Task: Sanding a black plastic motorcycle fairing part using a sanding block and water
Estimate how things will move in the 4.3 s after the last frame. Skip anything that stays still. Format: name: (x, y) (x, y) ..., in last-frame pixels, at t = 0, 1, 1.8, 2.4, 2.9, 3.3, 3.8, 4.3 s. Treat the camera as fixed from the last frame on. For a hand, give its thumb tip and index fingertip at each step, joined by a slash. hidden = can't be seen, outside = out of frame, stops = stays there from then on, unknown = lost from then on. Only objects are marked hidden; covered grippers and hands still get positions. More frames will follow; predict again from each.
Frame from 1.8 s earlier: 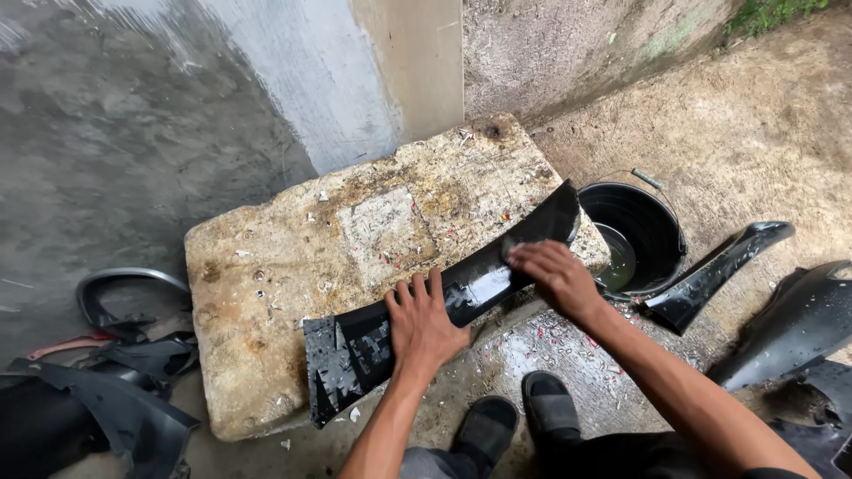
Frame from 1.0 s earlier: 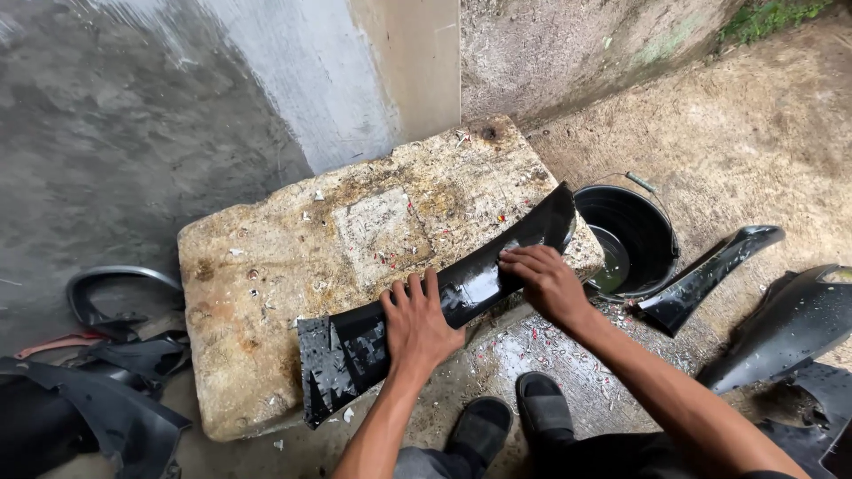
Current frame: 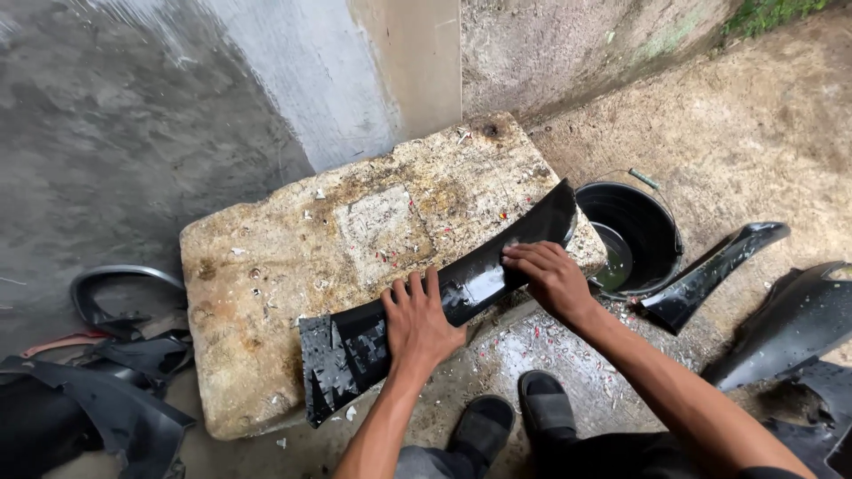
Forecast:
small dark sanding block: (511, 253) (523, 249) (572, 224) (544, 257) (564, 235) (540, 226) (454, 304) (441, 307)
left hand: (463, 324)/(430, 272) (464, 325)/(430, 274) (442, 329)/(406, 271) (408, 351)/(368, 292) (396, 383)/(360, 309) (410, 376)/(366, 306) (421, 359)/(386, 302) (420, 360)/(390, 299)
right hand: (524, 268)/(506, 263) (544, 250)/(521, 245) (560, 225)/(569, 219) (563, 237)/(567, 232) (579, 232)/(578, 228) (540, 246)/(524, 223) (481, 327)/(448, 316) (450, 342)/(425, 317)

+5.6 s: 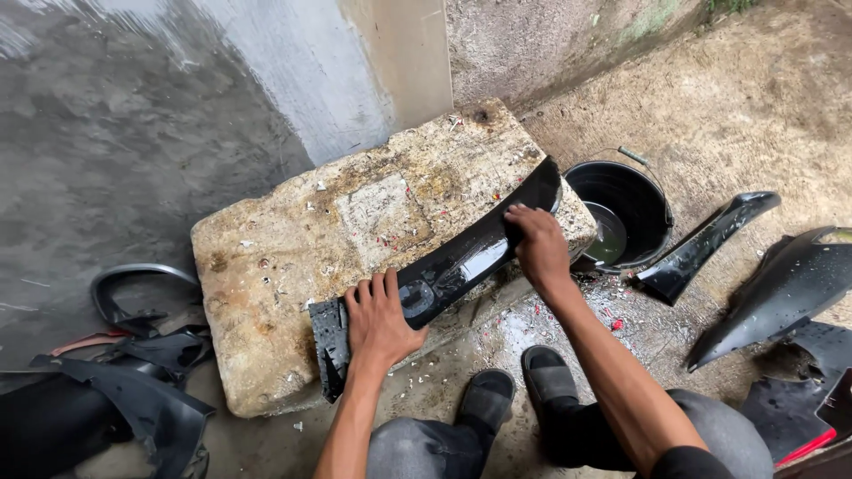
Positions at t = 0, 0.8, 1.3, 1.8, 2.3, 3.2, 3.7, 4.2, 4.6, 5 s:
small dark sanding block: (514, 214) (440, 273) (524, 207) (505, 219) (514, 212) (474, 258) (477, 250) (536, 217) (517, 243) (518, 242)
right hand: (528, 241)/(507, 216) (464, 293)/(430, 283) (527, 224)/(515, 202) (512, 236)/(492, 225) (526, 237)/(505, 220) (488, 274)/(464, 275) (468, 281)/(461, 255) (549, 207)/(546, 194) (525, 240)/(524, 230) (520, 253)/(523, 236)

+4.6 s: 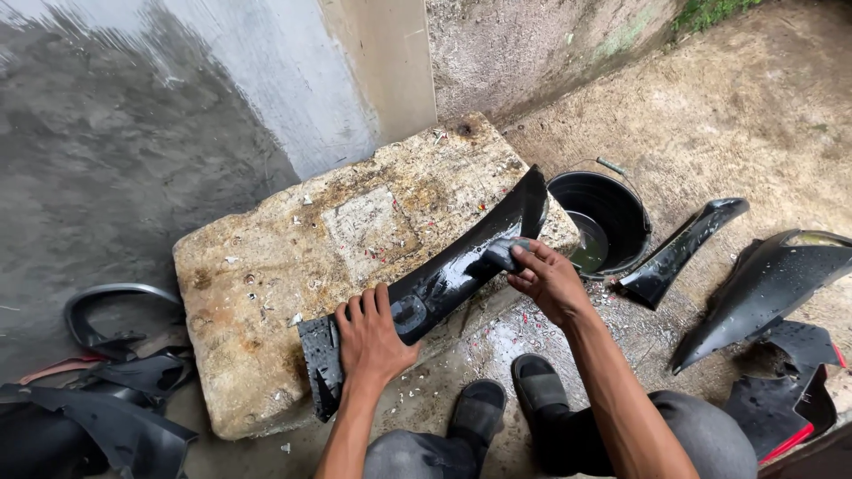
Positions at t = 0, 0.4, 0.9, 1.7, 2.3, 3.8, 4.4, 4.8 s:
small dark sanding block: (506, 254) (508, 253) (497, 274) (512, 246) (521, 201) (496, 251) (520, 216) (506, 232)
left hand: (419, 337)/(383, 287) (420, 335)/(383, 287) (419, 335)/(383, 287) (424, 333)/(385, 286) (420, 335)/(384, 285) (439, 332)/(391, 280) stops
right hand: (514, 250)/(512, 241) (510, 264)/(512, 247) (507, 262)/(502, 249) (507, 250)/(507, 236) (510, 207)/(517, 194) (496, 257)/(487, 252) (524, 219)/(512, 213) (503, 242)/(497, 232)

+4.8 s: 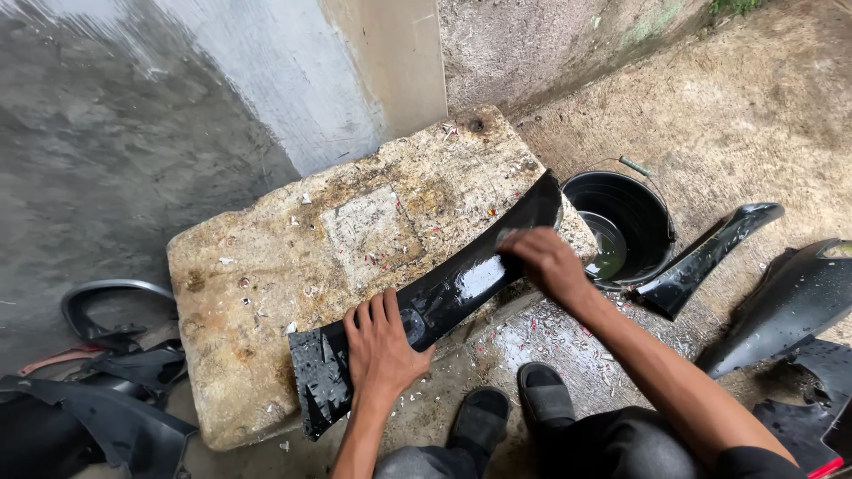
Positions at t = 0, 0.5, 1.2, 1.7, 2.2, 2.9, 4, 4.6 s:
small dark sanding block: (507, 245) (511, 235) (474, 279) (472, 278) (469, 275) (516, 226) (507, 216) hidden
right hand: (503, 255)/(498, 244) (518, 231)/(502, 238) (495, 277)/(470, 277) (489, 288)/(463, 283) (480, 281)/(466, 279) (519, 227)/(508, 225) (508, 234)/(498, 208) (550, 212)/(517, 185)

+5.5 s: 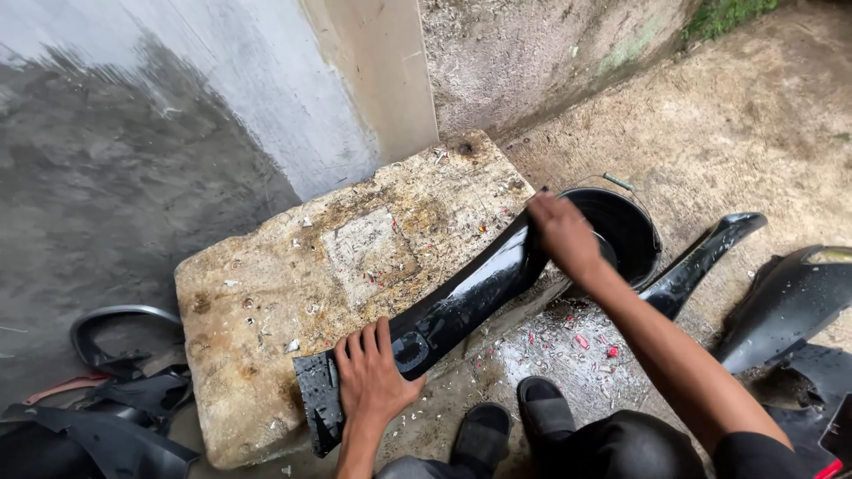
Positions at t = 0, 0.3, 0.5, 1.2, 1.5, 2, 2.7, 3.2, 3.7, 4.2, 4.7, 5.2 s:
long black plastic fairing panel: (437, 319) (436, 319) (438, 320) (437, 322) (437, 321) (438, 321) (439, 320) (440, 318) (437, 317) (418, 297) (406, 260) (409, 263)
small dark sanding block: hidden (470, 266) hidden hidden hidden hidden hidden hidden hidden (591, 229) (548, 252) (576, 246)
left hand: (428, 370)/(380, 320) (430, 368)/(378, 319) (429, 372)/(381, 320) (439, 376)/(381, 322) (435, 371)/(381, 322) (437, 371)/(381, 322) (436, 374)/(382, 323) (434, 376)/(382, 322) (431, 374)/(382, 320) (414, 342)/(356, 287) (408, 315)/(336, 240) (398, 318)/(340, 241)
right hand: (554, 215)/(530, 193) (492, 287)/(465, 261) (537, 222)/(519, 198) (534, 222)/(526, 192) (531, 235)/(519, 213) (529, 238)/(521, 217) (548, 215)/(540, 189) (543, 212)/(533, 185) (552, 226)/(522, 199) (601, 222)/(597, 220) (547, 248)/(548, 245) (576, 231)/(572, 231)

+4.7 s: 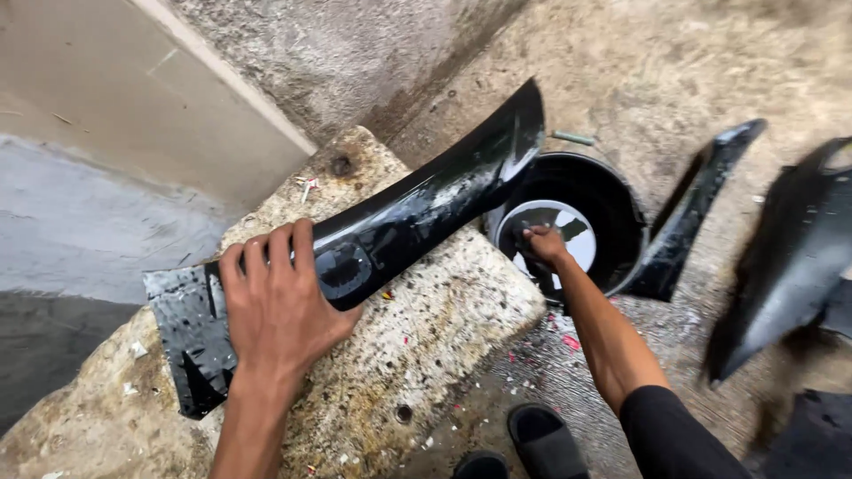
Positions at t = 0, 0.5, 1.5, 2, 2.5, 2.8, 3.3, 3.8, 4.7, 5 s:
long black plastic fairing panel: (373, 239) (376, 242) (397, 251) (369, 240) (357, 252) (374, 229) (394, 241) (356, 310) (385, 265) (387, 259)
small dark sanding block: (527, 237) (555, 230) (557, 161) (535, 249) (557, 193) (456, 150) (429, 177) (577, 196) (493, 218) (498, 223)
left hand: (376, 298)/(296, 217) (365, 301)/(300, 217) (373, 297)/(344, 224) (357, 294)/(315, 205) (352, 300)/(305, 223) (376, 263)/(343, 200) (386, 292)/(341, 223) (359, 369)/(280, 296) (318, 313)/(329, 235) (348, 300)/(346, 218)
right hand: (527, 233)/(528, 230) (554, 215)/(550, 214) (566, 156)/(561, 143) (532, 230)/(536, 243) (554, 171)/(545, 175) (426, 141)/(436, 151) (429, 175)/(428, 174) (580, 180)/(577, 185) (514, 230)/(493, 217) (510, 239)/(496, 228)

